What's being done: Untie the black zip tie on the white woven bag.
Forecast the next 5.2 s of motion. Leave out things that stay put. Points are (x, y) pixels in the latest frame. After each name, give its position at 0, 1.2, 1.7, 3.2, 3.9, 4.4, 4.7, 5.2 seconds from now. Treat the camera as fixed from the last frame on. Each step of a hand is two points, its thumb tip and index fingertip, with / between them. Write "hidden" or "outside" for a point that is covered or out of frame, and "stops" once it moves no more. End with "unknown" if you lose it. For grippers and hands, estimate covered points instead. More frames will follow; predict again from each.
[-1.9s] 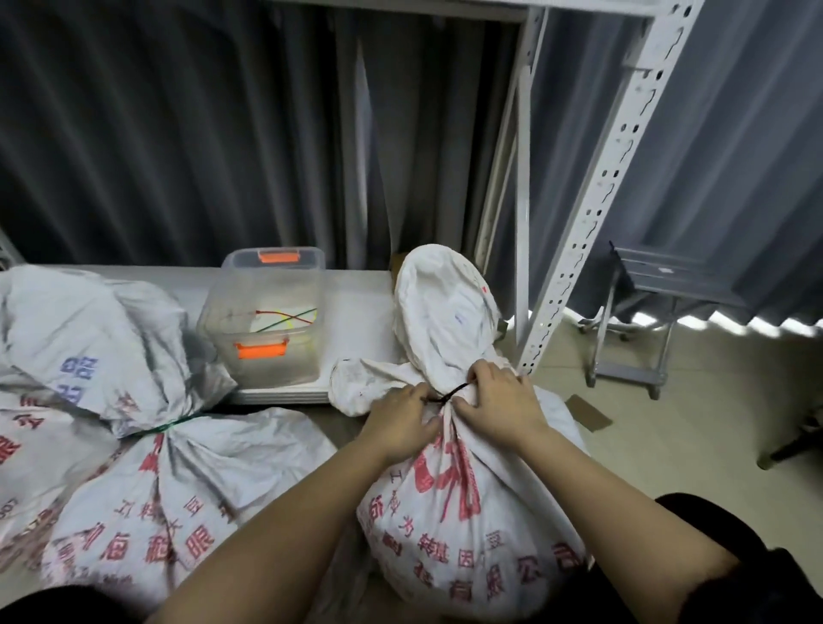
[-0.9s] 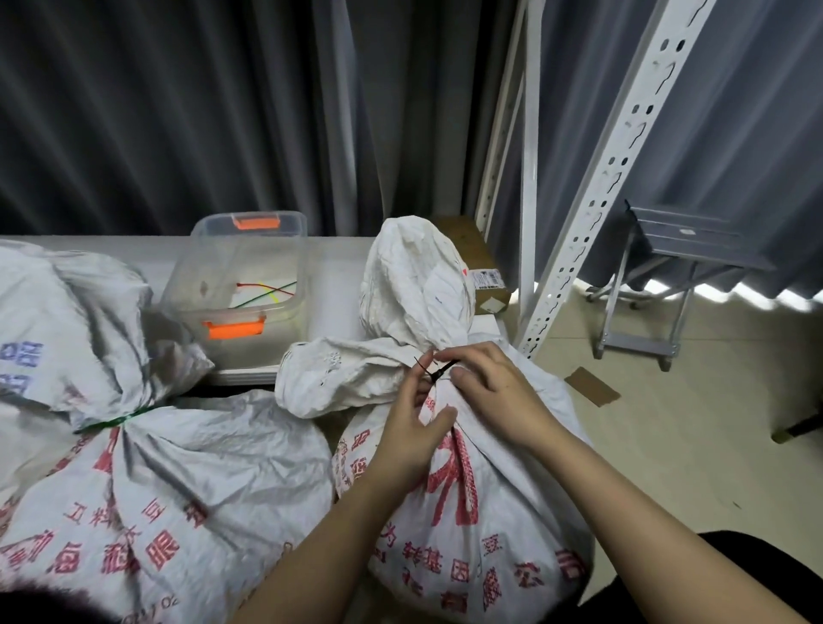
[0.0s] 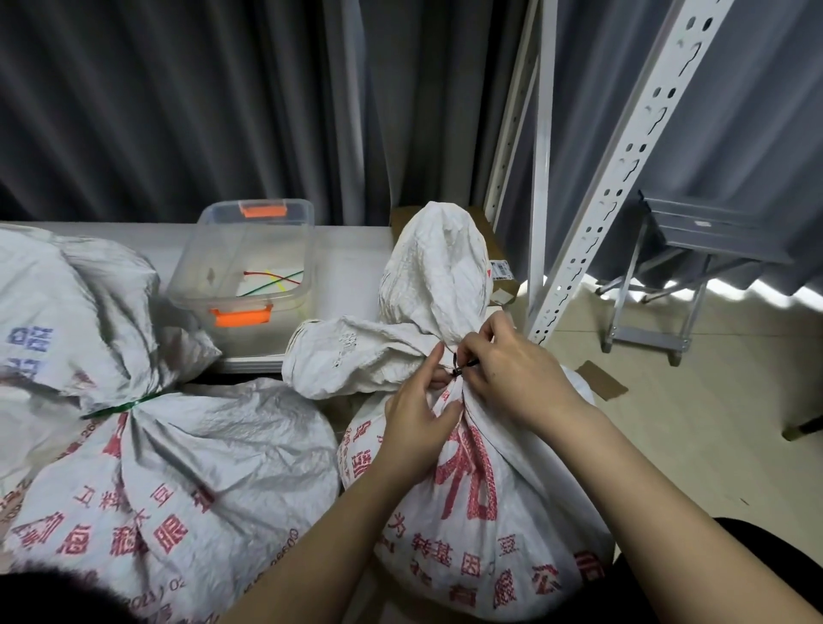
white woven bag with red print: (465, 440) (482, 451) (480, 451) (480, 448) (286, 487) stops
black zip tie: (458, 371) (461, 387) (464, 380) (450, 373) (482, 333) (318, 253) (262, 258) (268, 247)
left hand: (460, 401)/(442, 339) (459, 395)/(461, 385) (462, 390)/(458, 382) (418, 394)/(416, 394) (510, 299)/(536, 321) (302, 282)/(310, 297) (270, 301)/(266, 318) (192, 273)/(200, 280)
right hand: (463, 357)/(462, 348) (466, 386)/(463, 384) (467, 384)/(464, 382) (507, 335)/(501, 354) (470, 405)/(470, 371) (288, 250)/(285, 263) (254, 279)/(242, 282) (244, 248)/(241, 246)

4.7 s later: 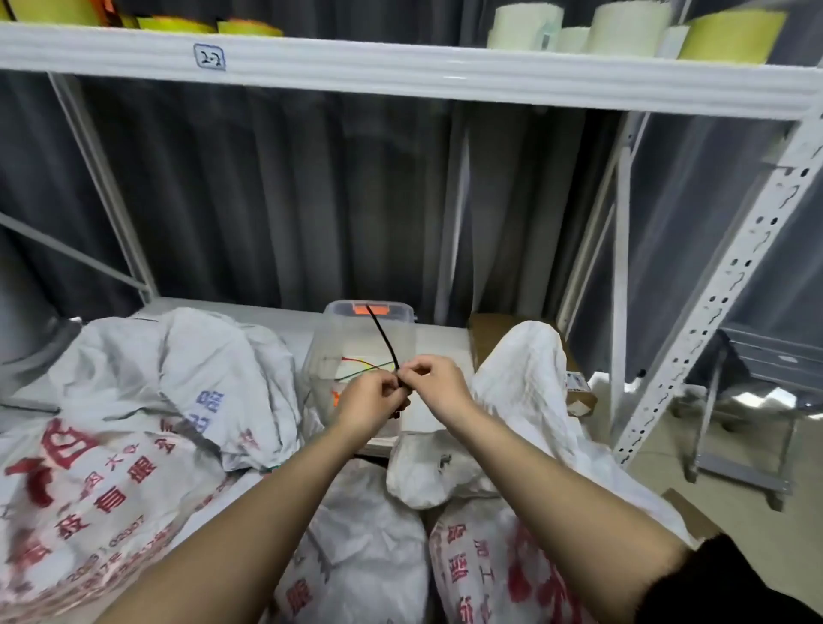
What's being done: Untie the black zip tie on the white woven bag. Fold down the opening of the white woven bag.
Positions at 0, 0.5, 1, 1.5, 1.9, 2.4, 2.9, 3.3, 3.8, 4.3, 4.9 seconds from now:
white woven bag with red print: (527, 515) (527, 515) (527, 515) (541, 507) (712, 570) hidden outside outside hidden outside outside
black zip tie: (391, 354) (378, 342) (378, 368) stops
left hand: (404, 390)/(403, 404) (329, 358)/(332, 364) (385, 377)/(382, 382) (463, 433)/(446, 448) (492, 299)/(491, 276) (616, 199)/(609, 228) (564, 326)/(560, 279) (606, 203)/(594, 194) (602, 262)/(532, 266) (524, 134)/(478, 125) (671, 130)/(680, 118)
right hand: (399, 373)/(393, 375) (366, 341)/(362, 339) (431, 344)/(430, 335) (529, 401)/(545, 367) (646, 276)/(635, 266) (609, 294)/(627, 226) outside outside outside outside outside

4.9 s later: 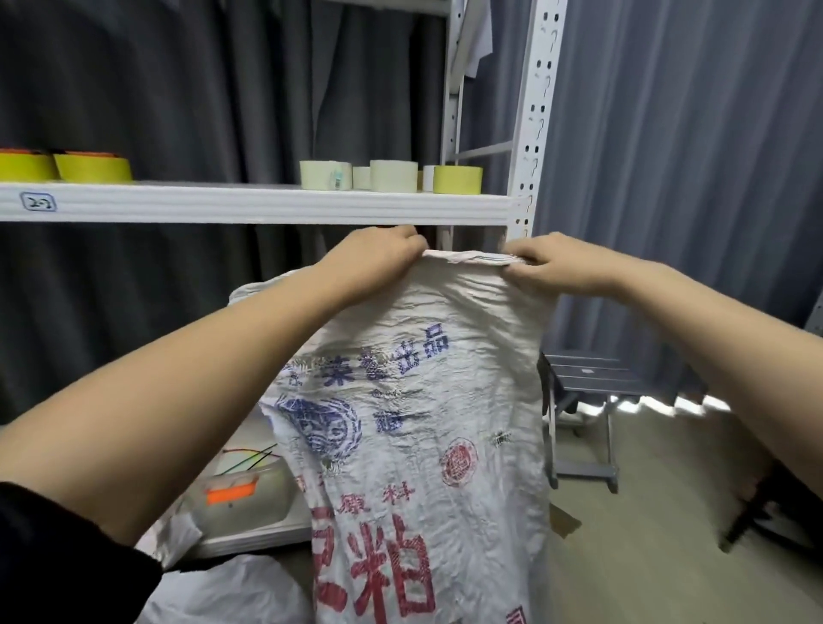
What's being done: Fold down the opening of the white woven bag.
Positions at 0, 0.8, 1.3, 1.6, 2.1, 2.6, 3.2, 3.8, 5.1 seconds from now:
white woven bag with red print: (418, 444) (422, 445) (418, 449) (420, 453) (423, 456) (425, 460) (426, 458) (432, 464) (436, 472)
left hand: (407, 253)/(415, 244) (434, 267)/(425, 265) (440, 281)/(431, 291) (431, 288)/(450, 271) (417, 295)/(431, 288) (435, 303)/(432, 296) (399, 305)/(415, 298) (431, 318)/(426, 305) (385, 322)/(386, 316)
right hand: (509, 268)/(523, 274) (517, 295)/(534, 295) (548, 285)/(508, 264) (478, 301)/(457, 277) (485, 305)/(479, 310) (486, 315)/(479, 295) (482, 309)/(467, 281) (458, 314)/(451, 301) (459, 329)/(454, 320)

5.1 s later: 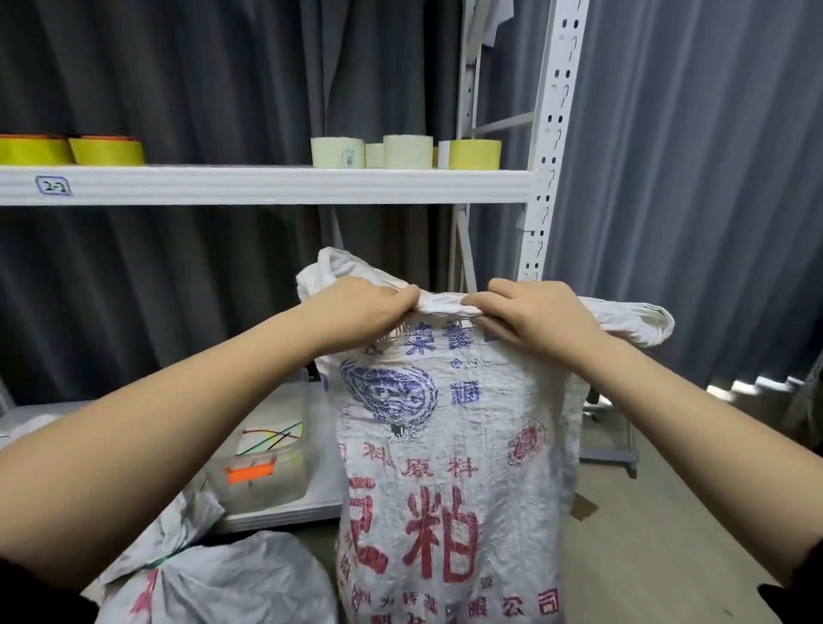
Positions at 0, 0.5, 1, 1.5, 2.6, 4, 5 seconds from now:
white woven bag with red print: (453, 457) (459, 465) (459, 468) (453, 449) (447, 466) (457, 469) (436, 501)
left hand: (400, 304)/(401, 297) (394, 325)/(378, 312) (401, 322)/(391, 312) (356, 277)/(330, 255) (391, 313)/(373, 309) (364, 346)/(394, 305) (356, 338)/(355, 335)
right hand: (477, 311)/(471, 302) (461, 315)/(460, 308) (475, 316)/(473, 310) (479, 312)/(478, 299) (418, 322)/(431, 329) (387, 314)/(376, 283) (380, 319)/(369, 324)

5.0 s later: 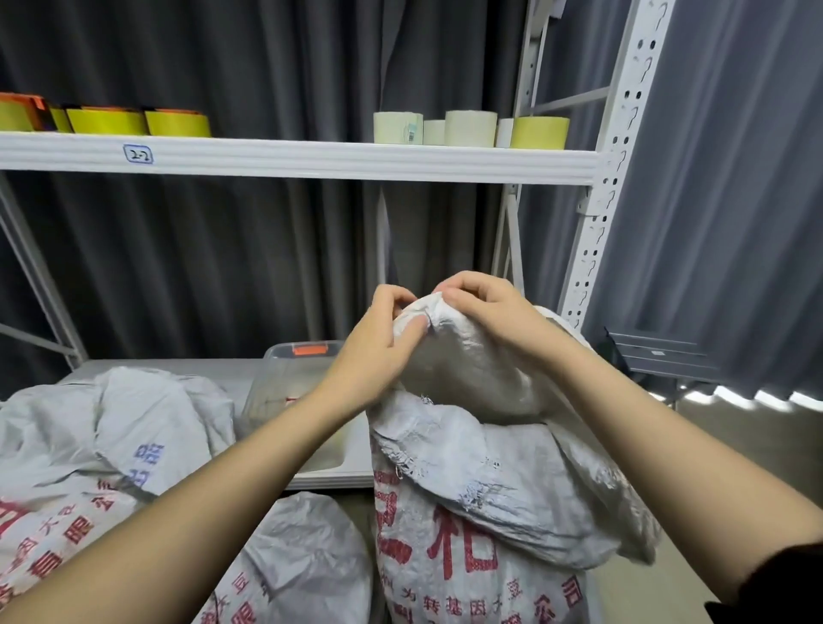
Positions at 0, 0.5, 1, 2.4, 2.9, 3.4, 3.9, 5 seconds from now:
white woven bag with red print: (491, 476) (491, 478) (488, 483) (479, 502) (487, 503) (482, 503) (478, 509) (475, 521)
left hand: (419, 312)/(418, 309) (410, 311)/(406, 329) (411, 309)/(400, 324) (448, 333)/(435, 331) (473, 352)/(469, 322) (456, 334)/(450, 343) (465, 331)/(459, 343) (487, 347)/(469, 357)
right hand: (443, 295)/(432, 299) (438, 305)/(430, 313) (452, 312)/(446, 319) (472, 344)/(475, 319) (495, 330)/(488, 344) (505, 340)/(494, 341) (507, 348)/(507, 351) (539, 385)/(536, 379)

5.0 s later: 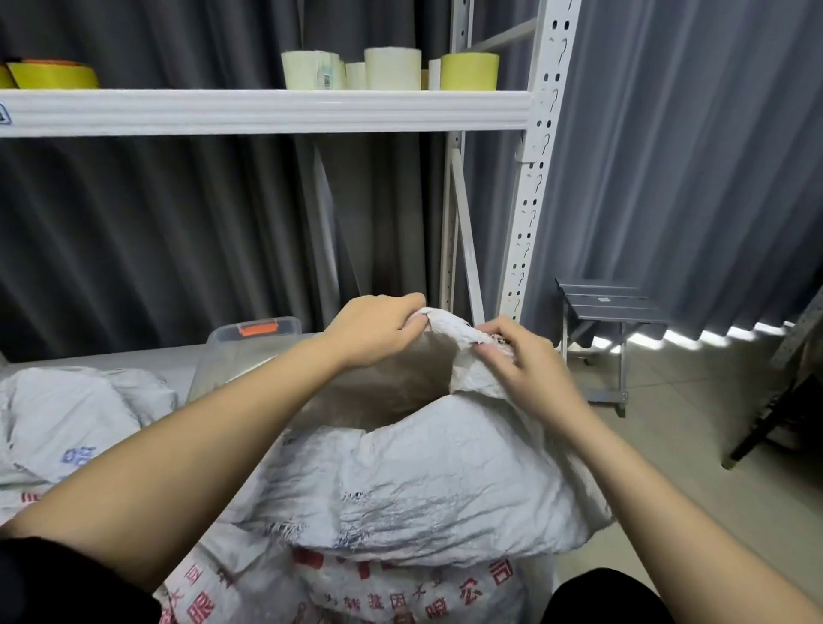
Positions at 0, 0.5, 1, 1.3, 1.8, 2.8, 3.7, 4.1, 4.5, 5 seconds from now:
white woven bag with red print: (418, 482) (413, 483) (414, 485) (417, 486) (422, 485) (427, 474) (422, 473) (422, 470) (416, 464) (426, 449)
left hand: (422, 307)/(405, 319) (457, 308)/(440, 333) (482, 319)/(470, 337) (498, 335)/(489, 328) (494, 324)/(482, 330) (538, 321)/(536, 323) (534, 308)/(514, 330) (568, 318)/(555, 275) (482, 273)/(503, 238) (420, 272)/(438, 250)
right hand: (476, 340)/(473, 335) (497, 344)/(503, 331) (500, 350)/(512, 329) (521, 342)/(507, 339) (542, 351)/(542, 350) (570, 330)/(559, 307) (553, 343)/(550, 359) (580, 294)/(560, 277) (550, 281)/(549, 263) (528, 264)/(500, 242)

